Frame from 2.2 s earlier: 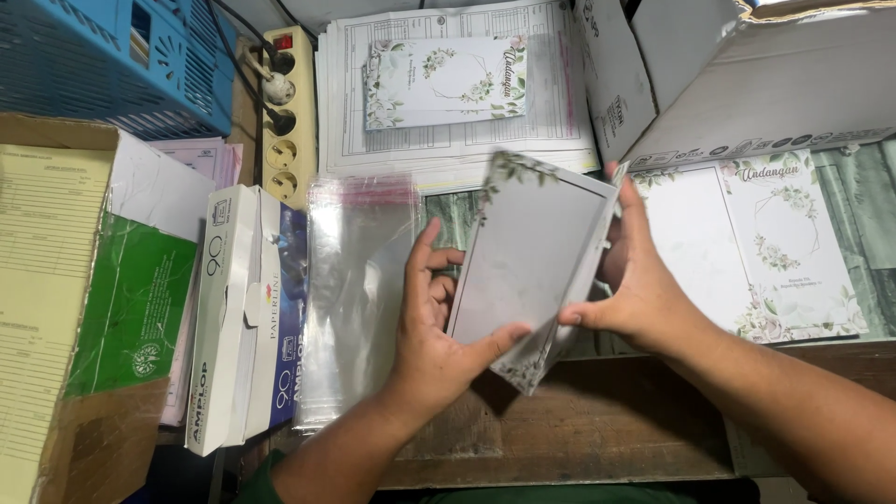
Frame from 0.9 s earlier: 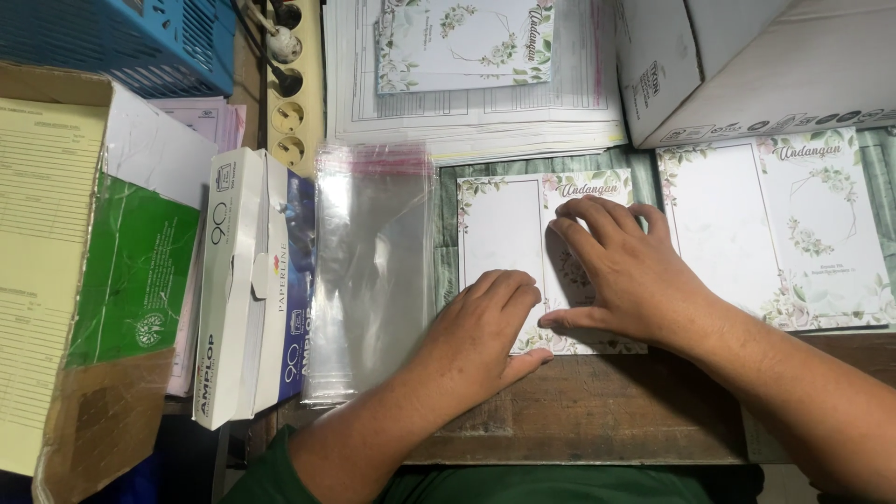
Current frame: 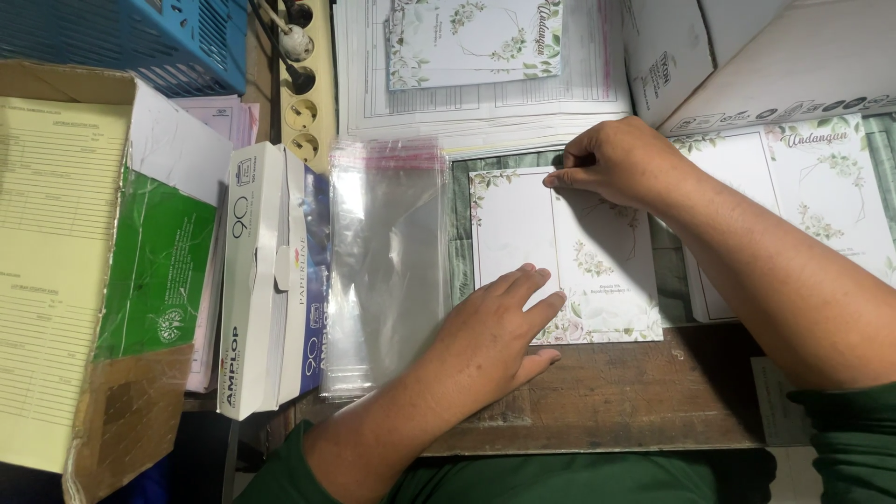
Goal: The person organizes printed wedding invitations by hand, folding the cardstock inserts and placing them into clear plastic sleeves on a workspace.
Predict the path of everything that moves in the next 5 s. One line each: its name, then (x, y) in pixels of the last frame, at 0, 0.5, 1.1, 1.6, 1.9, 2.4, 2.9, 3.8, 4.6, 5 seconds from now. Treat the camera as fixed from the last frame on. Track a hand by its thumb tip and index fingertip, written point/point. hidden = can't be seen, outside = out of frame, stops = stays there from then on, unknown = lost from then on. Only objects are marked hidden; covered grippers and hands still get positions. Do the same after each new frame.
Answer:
left hand: (550, 356)/(558, 299) (550, 375)/(564, 318) (551, 369)/(548, 293) (552, 379)/(552, 296) (553, 374)/(549, 290) (563, 368)/(550, 285) (570, 369)/(549, 286) (564, 368)/(548, 288) (557, 360)/(550, 286) (550, 333)/(551, 281)
right hand: (556, 181)/(574, 189) (558, 237)/(570, 195) (563, 351)/(558, 211) (587, 257)/(563, 200) (583, 225)/(554, 182) (603, 338)/(572, 311) (598, 309)/(562, 258) (589, 317)/(565, 280) (558, 216)/(558, 152) (560, 201)/(571, 169)

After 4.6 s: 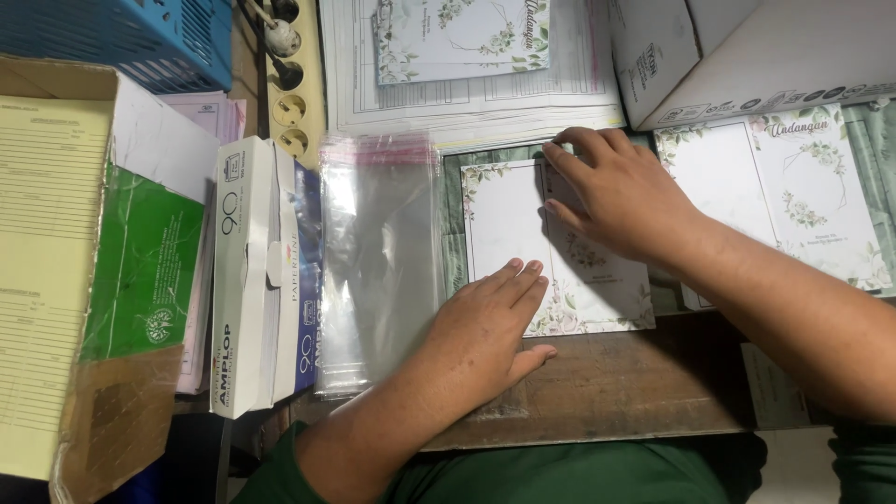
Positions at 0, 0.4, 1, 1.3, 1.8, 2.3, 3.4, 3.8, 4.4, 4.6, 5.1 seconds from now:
floral invitation card: (553, 246) (554, 253) (596, 212) (573, 155) (553, 203) (582, 237) (590, 231) (569, 183) (509, 132) (492, 138) (814, 168)
left hand: (551, 353)/(543, 279) (544, 326)/(544, 275) (529, 268)/(471, 185) (513, 262)/(490, 231) (500, 253)/(451, 280) (503, 249)/(493, 238) (501, 244)/(493, 234) (495, 238)/(480, 260) (461, 219)/(452, 210) (473, 233)/(465, 218) (569, 307)/(558, 282)
right hand: (549, 210)/(548, 148) (551, 195)/(561, 163) (675, 162)/(690, 134) (687, 129)/(705, 107) (641, 204)/(616, 168) (662, 184)/(623, 171) (676, 175)/(660, 167) (680, 169)/(685, 155) (659, 166)/(651, 103) (615, 183)/(626, 140) outside

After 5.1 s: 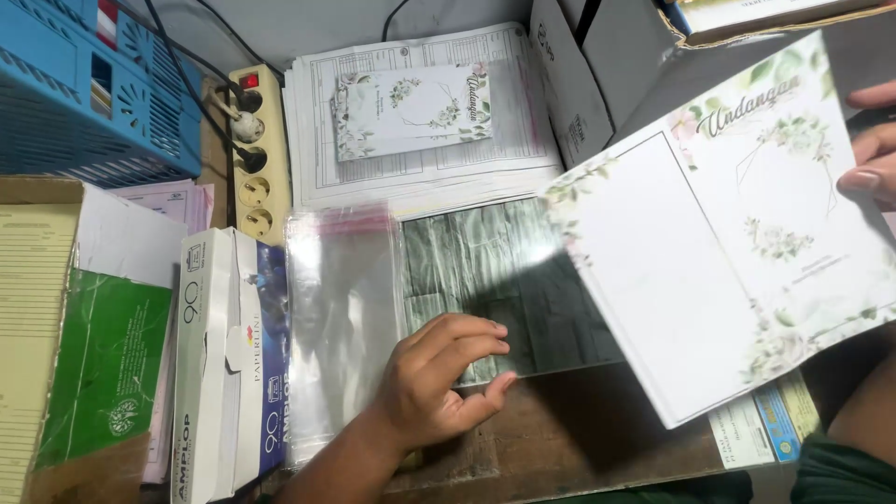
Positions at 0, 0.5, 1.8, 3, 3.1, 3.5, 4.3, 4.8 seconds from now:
floral invitation card: (714, 231) (688, 283) stops
floral invitation card: (416, 106) (416, 106) (416, 106) (408, 68) (402, 62) (465, 251) (486, 262) (470, 253)
clear plastic sleeve: (435, 108) (435, 108) (435, 108) (431, 76) (427, 71) (485, 251) (502, 271) (490, 264)
left hand: (513, 371)/(500, 349) (508, 355)/(504, 346) (505, 371)/(496, 374) (511, 377)/(486, 381) (510, 376)/(486, 380) (456, 335)/(344, 272) (413, 286)/(406, 262) (404, 286)/(392, 257)
right hand: (837, 177)/(848, 104) (795, 212)/(809, 189) (551, 273)/(568, 264) (450, 50)/(458, 35) (449, 58)/(459, 42) (538, 247)/(526, 205) (649, 262)/(637, 224) (684, 216)/(618, 220)

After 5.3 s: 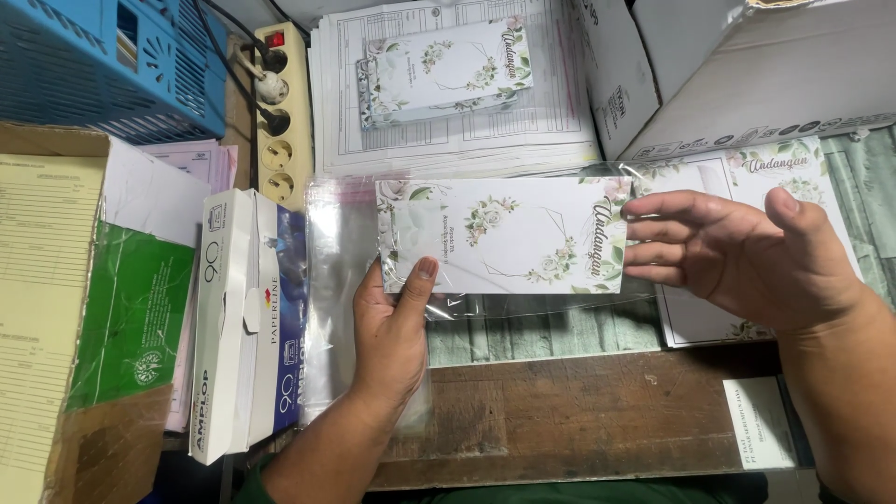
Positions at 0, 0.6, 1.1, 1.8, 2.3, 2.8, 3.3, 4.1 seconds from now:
floral invitation card: (501, 235) (525, 243) (551, 267) (648, 184) (640, 174) (668, 172) (547, 271) (509, 232)
clear plastic sleeve: (522, 248) (544, 253) (540, 282) (439, 271) (388, 304) (400, 305) (381, 321) (356, 308)
left hand: (429, 261)/(425, 240) (415, 269)/(424, 270) (415, 300)/(433, 243) (329, 453)/(279, 357) (334, 455)/(262, 373) (354, 458)/(286, 388) (361, 449)/(297, 380) (411, 382)/(368, 343)
right hand: (774, 193)/(634, 217) (818, 213)/(647, 247) (862, 220)/(653, 240) (790, 153)/(746, 148) (755, 179)/(743, 146) (746, 192)/(755, 152) (648, 214)/(607, 228) (643, 238)/(593, 199)

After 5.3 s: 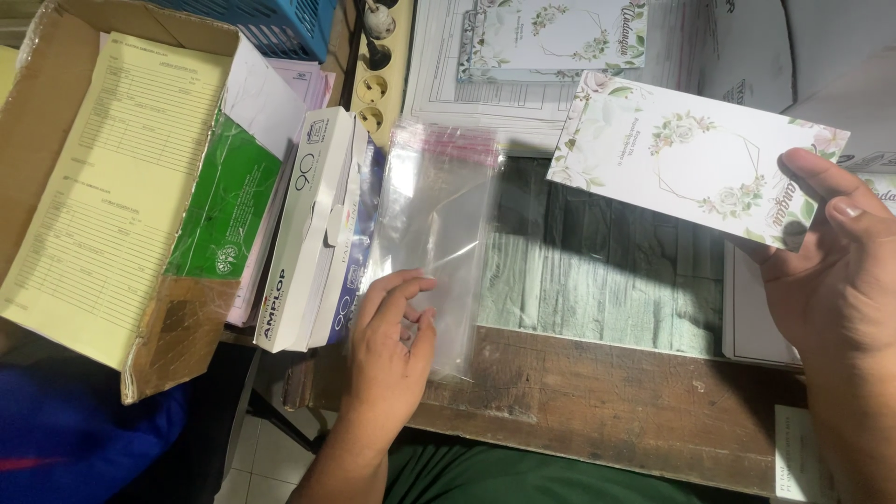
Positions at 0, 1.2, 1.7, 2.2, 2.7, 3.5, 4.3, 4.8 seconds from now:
floral invitation card: (696, 160) (696, 173) (677, 192) (674, 194) (671, 195) (653, 252) (659, 323) (656, 324)
left hand: (427, 316)/(434, 288) (490, 333)/(453, 279) (430, 297)/(415, 259) (411, 290)/(415, 259) (398, 304)/(416, 261) (562, 359)/(514, 271) (657, 434)/(602, 277) (661, 427)/(604, 277)
right hand: (832, 204)/(792, 163) (828, 212)/(795, 165) (799, 219)/(772, 177) (795, 222)/(768, 178) (786, 223)/(761, 181) (729, 259)/(738, 187) (706, 343)/(676, 220) (708, 338)/(680, 212)

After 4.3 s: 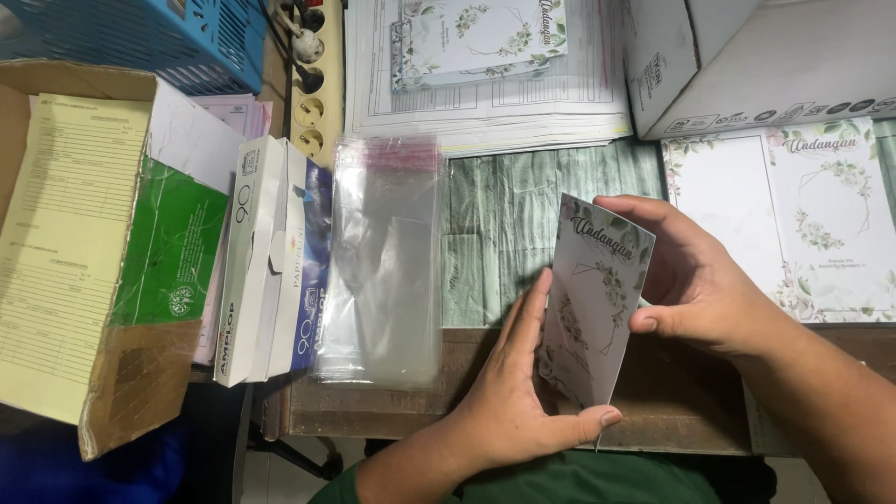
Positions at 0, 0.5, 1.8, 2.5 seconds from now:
floral invitation card: (595, 308) (594, 309) (600, 288) (549, 292)
left hand: (607, 418)/(540, 270) (608, 411)/(544, 270) (536, 347)/(580, 316) (550, 386)/(554, 300)
right hand: (636, 323)/(600, 205) (637, 317)/(604, 196) (718, 210)/(602, 216) (566, 297)/(547, 235)

